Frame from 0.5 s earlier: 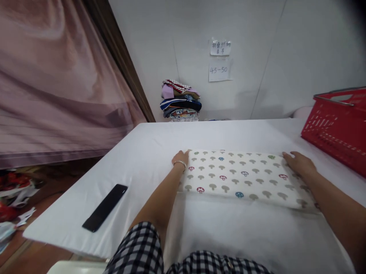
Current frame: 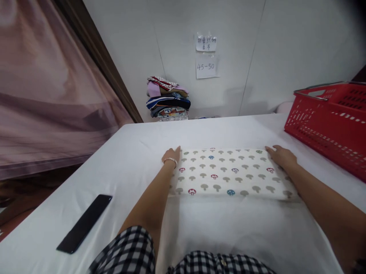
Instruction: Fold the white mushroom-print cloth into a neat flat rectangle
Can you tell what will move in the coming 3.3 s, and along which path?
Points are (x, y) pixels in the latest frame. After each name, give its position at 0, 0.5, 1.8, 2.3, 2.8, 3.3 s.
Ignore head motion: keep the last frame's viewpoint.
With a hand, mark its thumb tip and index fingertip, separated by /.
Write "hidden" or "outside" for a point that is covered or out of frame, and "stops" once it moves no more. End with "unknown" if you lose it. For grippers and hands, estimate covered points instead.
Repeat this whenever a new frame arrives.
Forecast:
white mushroom-print cloth: (232, 172) (230, 172) (230, 170) (228, 172) (225, 170) (197, 163)
right hand: (266, 147)/(273, 148) (266, 146)/(272, 148) (258, 159)/(260, 151) (285, 169)/(287, 167) (272, 170)/(279, 165) (254, 187)/(263, 175)

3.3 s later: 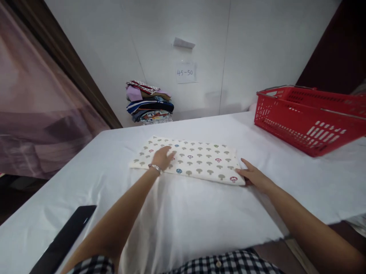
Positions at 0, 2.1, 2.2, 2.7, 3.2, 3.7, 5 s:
white mushroom-print cloth: (186, 158) (189, 162) (187, 162) (182, 163) (179, 162) (182, 162) (182, 162)
left hand: (174, 153)/(172, 148) (141, 158)/(135, 155) (134, 158)/(126, 155) (136, 159)/(127, 160) (210, 153)/(211, 150) (221, 156)/(224, 157) (222, 155)/(225, 156)
right hand: (236, 169)/(242, 160) (228, 189)/(220, 178) (226, 191)/(217, 182) (218, 201)/(209, 192) (232, 159)/(230, 159) stops

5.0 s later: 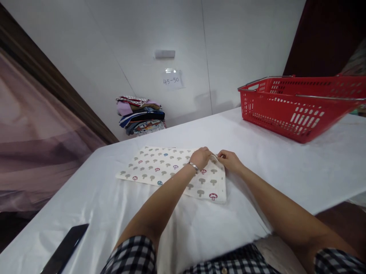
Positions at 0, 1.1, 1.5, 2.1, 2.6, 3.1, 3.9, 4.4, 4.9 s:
left hand: (209, 155)/(213, 157) (213, 153)/(215, 153) (211, 155)/(211, 157) (207, 163)/(209, 164) (207, 161)/(209, 163) (211, 155)/(212, 156) (210, 156)/(210, 158) (211, 154)/(212, 156) (213, 149)/(213, 152)

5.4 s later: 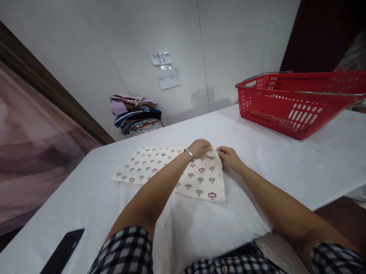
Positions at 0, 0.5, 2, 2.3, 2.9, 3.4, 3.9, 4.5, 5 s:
white mushroom-print cloth: (168, 169) (167, 169) (167, 169) (168, 170) (168, 169) (177, 170) (179, 171) (178, 171) (176, 172)
left hand: (211, 148)/(211, 150) (211, 148)/(211, 149) (205, 160)/(209, 161) (207, 157)/(210, 158) (212, 149)/(215, 149) (200, 154)/(199, 146) (184, 154)/(177, 149) (180, 153)/(175, 149) (169, 152)/(173, 150)

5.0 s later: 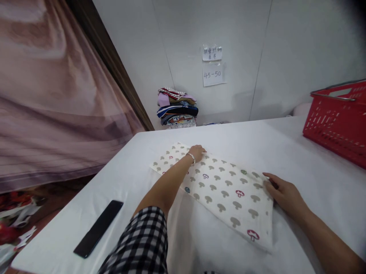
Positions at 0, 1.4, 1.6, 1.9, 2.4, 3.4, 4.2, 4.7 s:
white mushroom-print cloth: (205, 178) (210, 175) (210, 175) (210, 175) (208, 174) (208, 177) (210, 178) (224, 185)
left hand: (202, 154)/(206, 153) (213, 157)/(211, 149) (215, 162)/(212, 152) (203, 174)/(198, 165) (179, 166)/(173, 161) (227, 204)/(223, 184) (253, 224)/(258, 210) (259, 209)/(251, 189)
right hand: (265, 182)/(263, 176) (266, 182)/(265, 176) (267, 182)/(265, 176) (266, 182)/(264, 176) (266, 181)/(263, 175) (264, 180)/(264, 173) (270, 177)/(271, 173) (291, 179)/(291, 176)

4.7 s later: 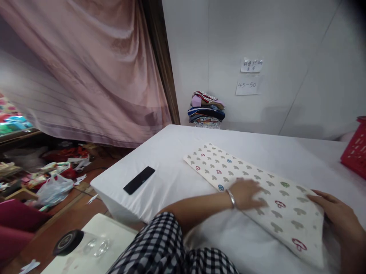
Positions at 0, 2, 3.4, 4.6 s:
white mushroom-print cloth: (236, 181) (238, 182) (233, 177) (229, 171)
left hand: (266, 205)/(262, 190) (209, 145)/(205, 143) (193, 149)/(187, 147) (281, 232)/(295, 216)
right hand: (308, 192)/(309, 192) (302, 191)/(304, 194) (299, 190)/(298, 190) (303, 186)/(303, 186)

